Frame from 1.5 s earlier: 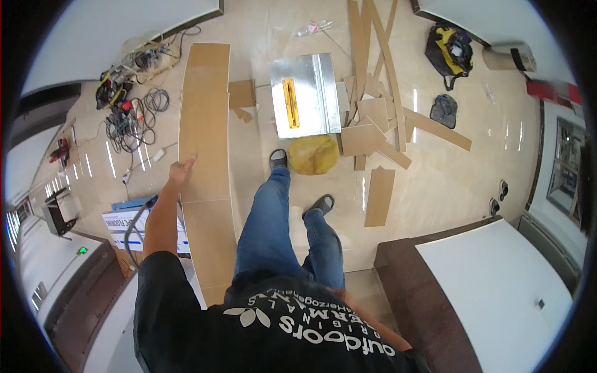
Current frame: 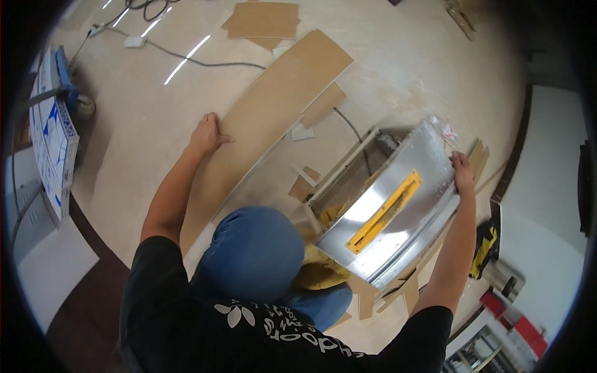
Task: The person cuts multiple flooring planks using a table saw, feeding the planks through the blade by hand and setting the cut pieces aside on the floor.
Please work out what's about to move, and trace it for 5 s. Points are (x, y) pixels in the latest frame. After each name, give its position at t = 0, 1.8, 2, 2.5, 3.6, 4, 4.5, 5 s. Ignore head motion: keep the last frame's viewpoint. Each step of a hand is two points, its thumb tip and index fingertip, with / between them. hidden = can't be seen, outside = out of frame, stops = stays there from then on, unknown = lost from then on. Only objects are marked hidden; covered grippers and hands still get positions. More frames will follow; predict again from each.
short wood-look flooring plank: (266, 110) (478, 122) (484, 165) (422, 141) (416, 146) stops
left hand: (231, 137)/(216, 122) (403, 96)/(421, 70) (439, 147)/(449, 128) (399, 125)/(400, 119) (387, 136)/(386, 129) stops
right hand: (458, 154)/(454, 155) (463, 294)/(471, 278) (491, 247)/(484, 229) (449, 200)/(449, 203) (443, 203)/(449, 195) stops

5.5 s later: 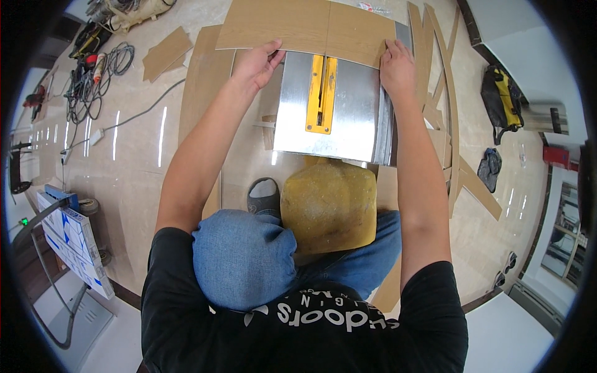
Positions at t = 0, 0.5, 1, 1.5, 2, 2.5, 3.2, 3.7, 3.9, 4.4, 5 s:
short wood-look flooring plank: (308, 26) (306, 30) (305, 35) (305, 39) (304, 45) (303, 51) (303, 60) (301, 66) (301, 69) (301, 75) (300, 82)
left hand: (278, 41)/(275, 38) (277, 47)/(275, 43) (276, 52)/(274, 49) (276, 59)/(274, 55) (275, 66)/(272, 60) (273, 73)/(271, 68) (271, 83)/(268, 76) (270, 90)/(266, 84) (269, 93)/(267, 87) (268, 101)/(266, 94) (267, 108)/(265, 101)
right hand: (388, 50)/(389, 40) (388, 55)/(389, 45) (390, 61)/(390, 49) (390, 67)/(391, 56) (391, 74)/(391, 61) (390, 81)/(391, 67) (389, 90)/(391, 76) (389, 97)/(391, 83) (389, 100)/(390, 86) (389, 107)/(391, 92) (389, 113)/(390, 98)

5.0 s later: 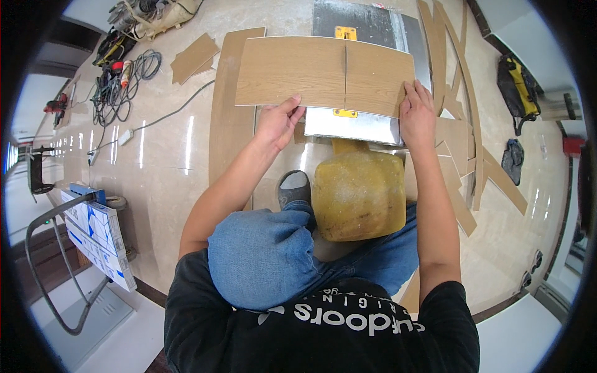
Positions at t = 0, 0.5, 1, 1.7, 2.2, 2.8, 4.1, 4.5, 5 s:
short wood-look flooring plank: (326, 73) (325, 75) (325, 76) (326, 77) (294, 81) (188, 74) (182, 72) stops
small square plank piece: hidden hidden hidden hidden (378, 84) (380, 127) (395, 292) (398, 297) (398, 297)
long wood-look flooring plank: (230, 129) (230, 129) (230, 129) (230, 129) (230, 129) (230, 129) (230, 129) (302, 167) (218, 125)
notched wood-look plank piece: (411, 296) (411, 296) (411, 296) (411, 296) (411, 296) (411, 296) (411, 296) (461, 294) (453, 287)
left hand: (296, 97)/(294, 92) (296, 100)/(292, 94) (296, 102)/(293, 96) (295, 103)/(294, 98) (295, 107)/(295, 104) (183, 91)/(188, 88) (216, 144)/(208, 140) (203, 141)/(197, 137) (155, 158)/(154, 152)
right hand: (409, 97)/(409, 84) (409, 100)/(409, 87) (410, 102)/(409, 88) (409, 103)/(409, 88) (411, 103)/(410, 89) (425, 141)/(429, 128) (376, 298)/(367, 299) (405, 286)/(408, 286) (432, 268)/(432, 270)

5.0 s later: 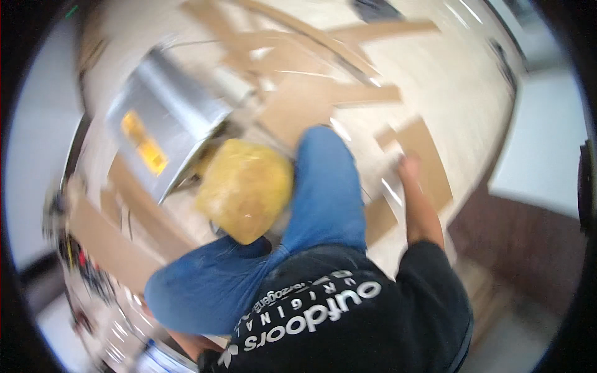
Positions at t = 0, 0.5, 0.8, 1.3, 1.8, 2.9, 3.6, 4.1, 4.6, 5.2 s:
long wood-look flooring plank: (112, 247) (49, 212) (25, 237) (46, 98) (143, 68) (145, 80) stops
left hand: (136, 284)/(135, 281) (68, 278)/(75, 282) unknown
right hand: (402, 160)/(406, 161) (294, 65)/(296, 41) (215, 112)/(204, 90) (67, 101)/(63, 88) (196, 19)/(196, 19) (199, 44)/(199, 43) stops

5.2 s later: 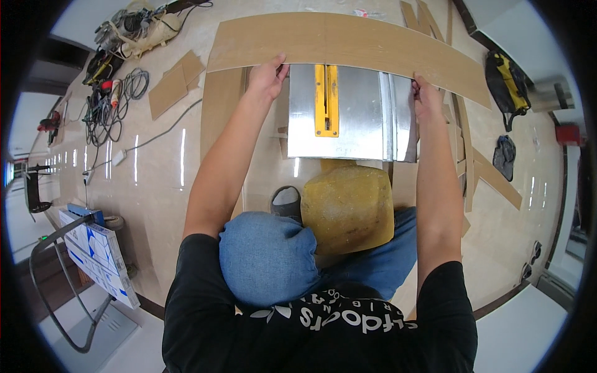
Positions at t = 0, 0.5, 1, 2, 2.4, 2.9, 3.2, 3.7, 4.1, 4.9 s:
long wood-look flooring plank: (353, 42) (352, 44) (351, 46) (352, 54) (352, 57) (350, 61) (351, 63) (353, 68) (353, 70) (351, 75)
left hand: (282, 55)/(280, 53) (283, 58)/(281, 56) (283, 60)/(280, 57) (283, 69)/(279, 65) (283, 74)/(278, 69) (282, 78)/(279, 74) (282, 81)/(279, 77) (282, 86)/(278, 81) (281, 89)/(278, 84) (281, 96)/(278, 90)
right hand: (416, 73)/(417, 73) (417, 75)/(419, 75) (417, 77)/(419, 77) (420, 84)/(421, 85) (420, 90)/(421, 91) (421, 96)/(421, 96) (421, 98)/(421, 100) (421, 101)/(421, 104) (422, 103)/(422, 105) (424, 110)/(423, 114)

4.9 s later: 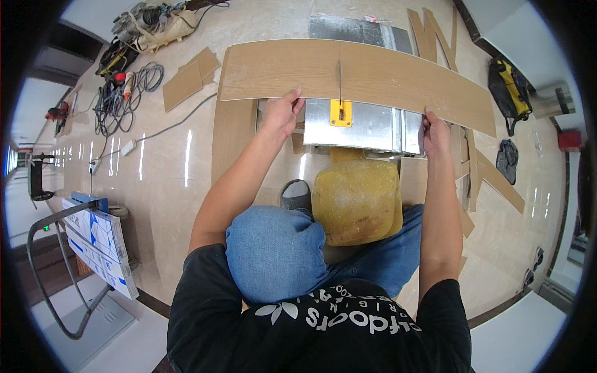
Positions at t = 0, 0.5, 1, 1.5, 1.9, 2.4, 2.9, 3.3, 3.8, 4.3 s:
long wood-look flooring plank: (363, 73) (362, 75) (362, 80) (362, 85) (361, 88) (362, 90) (363, 93) stops
left hand: (297, 88)/(295, 83) (297, 93)/(294, 88) (297, 98)/(294, 94) (296, 103)/(294, 99) (296, 106)/(293, 101) (296, 109)/(294, 103) (296, 111)/(293, 105) (296, 113)/(293, 107) (296, 114)/(295, 110) (296, 116)/(295, 112)
right hand: (429, 107)/(428, 111) (429, 112)/(428, 117) (429, 116)/(429, 121) (429, 121)/(429, 125) (430, 125)/(429, 128) (430, 127)/(429, 131) (430, 128)/(429, 132) (429, 130)/(429, 133) stops

